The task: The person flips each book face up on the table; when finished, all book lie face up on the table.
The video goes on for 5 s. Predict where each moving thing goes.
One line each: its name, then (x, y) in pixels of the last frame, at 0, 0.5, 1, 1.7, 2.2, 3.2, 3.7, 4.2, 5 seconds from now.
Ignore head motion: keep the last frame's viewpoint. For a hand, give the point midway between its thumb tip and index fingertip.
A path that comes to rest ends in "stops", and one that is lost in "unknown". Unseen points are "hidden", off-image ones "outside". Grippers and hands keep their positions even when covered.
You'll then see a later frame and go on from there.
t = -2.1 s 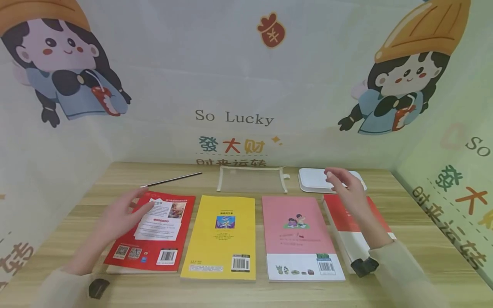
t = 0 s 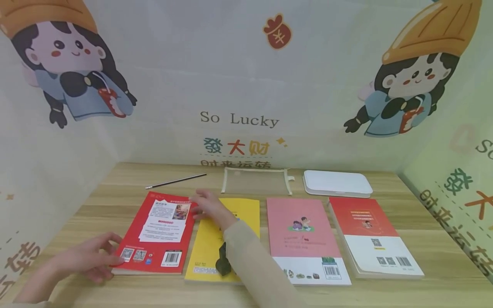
red illustrated storybook: (159, 231) (159, 232) (159, 232) (160, 234) (164, 227) (183, 210) (186, 205) (183, 203) (191, 193)
left hand: (127, 245) (127, 246) (127, 245) (129, 247) (129, 246) (140, 226) (143, 223) (146, 227) (148, 217)
right hand: (191, 191) (190, 193) (192, 190) (196, 186) (200, 180) (221, 172) (223, 164) (224, 163) (233, 163)

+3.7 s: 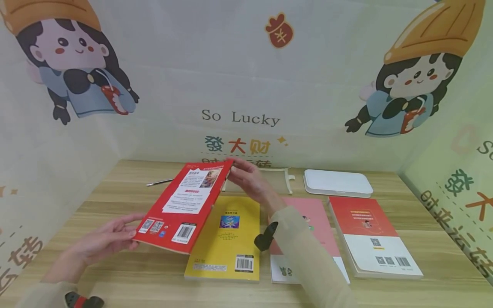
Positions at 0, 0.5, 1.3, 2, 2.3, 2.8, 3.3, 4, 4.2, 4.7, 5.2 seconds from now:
red illustrated storybook: (187, 203) (184, 200) (192, 191) (191, 189) (195, 192) (189, 189) (182, 182) (180, 184) (177, 196) (175, 209) (170, 219)
left hand: (144, 220) (147, 223) (149, 214) (153, 217) (155, 212) (150, 209) (145, 206) (136, 196) (129, 191) (132, 201) (125, 219)
right hand: (224, 162) (225, 161) (233, 161) (235, 162) (237, 164) (230, 172) (226, 185) (225, 187) (224, 189) (223, 189) (215, 187)

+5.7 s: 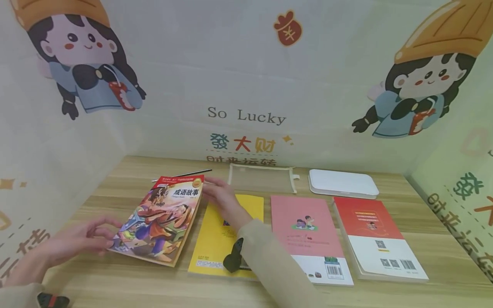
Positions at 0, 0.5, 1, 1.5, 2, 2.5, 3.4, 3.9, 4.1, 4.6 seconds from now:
red illustrated storybook: (163, 218) (153, 226) (149, 225) (145, 224) stops
left hand: (120, 228) (111, 238) (107, 237) (108, 235) (109, 233) (126, 218) (186, 236) (195, 240) stops
right hand: (201, 180) (189, 190) (184, 189) (180, 188) (190, 180) (209, 181) (251, 187) (258, 189) stops

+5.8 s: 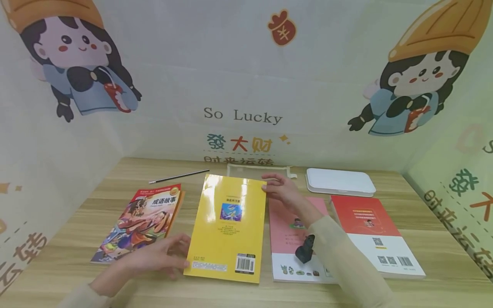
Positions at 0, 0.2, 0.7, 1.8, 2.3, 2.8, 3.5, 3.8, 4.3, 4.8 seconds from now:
yellow book: (229, 226) (230, 222) (232, 214) (234, 201) (236, 200) (236, 204) (238, 208) (239, 202) (238, 197) (234, 196)
left hand: (190, 246) (191, 243) (192, 230) (188, 224) (188, 225) (190, 228) (191, 229) (188, 222) (192, 224) (193, 224)
right hand: (255, 181) (257, 179) (263, 175) (267, 162) (271, 162) stops

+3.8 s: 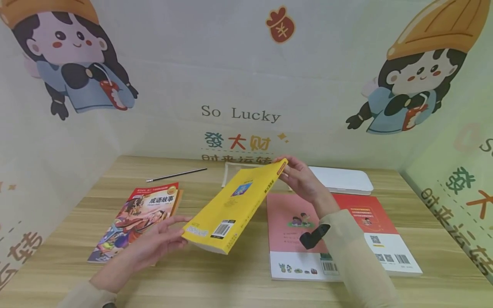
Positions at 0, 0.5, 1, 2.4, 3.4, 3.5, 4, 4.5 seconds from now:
yellow book: (236, 201) (236, 195) (232, 195) (224, 195) (222, 202) (221, 206) (225, 213) (225, 218)
left hand: (186, 221) (190, 223) (191, 223) (182, 213) (172, 193) (170, 190) (173, 193) (171, 213)
right hand: (271, 164) (272, 159) (271, 162) (260, 188) (258, 195) (258, 196) (258, 195) (256, 187)

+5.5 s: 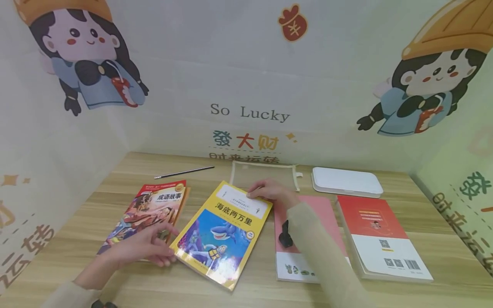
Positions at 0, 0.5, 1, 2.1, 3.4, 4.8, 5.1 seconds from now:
left hand: (176, 237) (176, 240) (179, 241) (184, 248) (202, 226) (267, 246) (271, 246)
right hand: (242, 192) (239, 192) (243, 189) (248, 194) (270, 183) (315, 190) (315, 191)

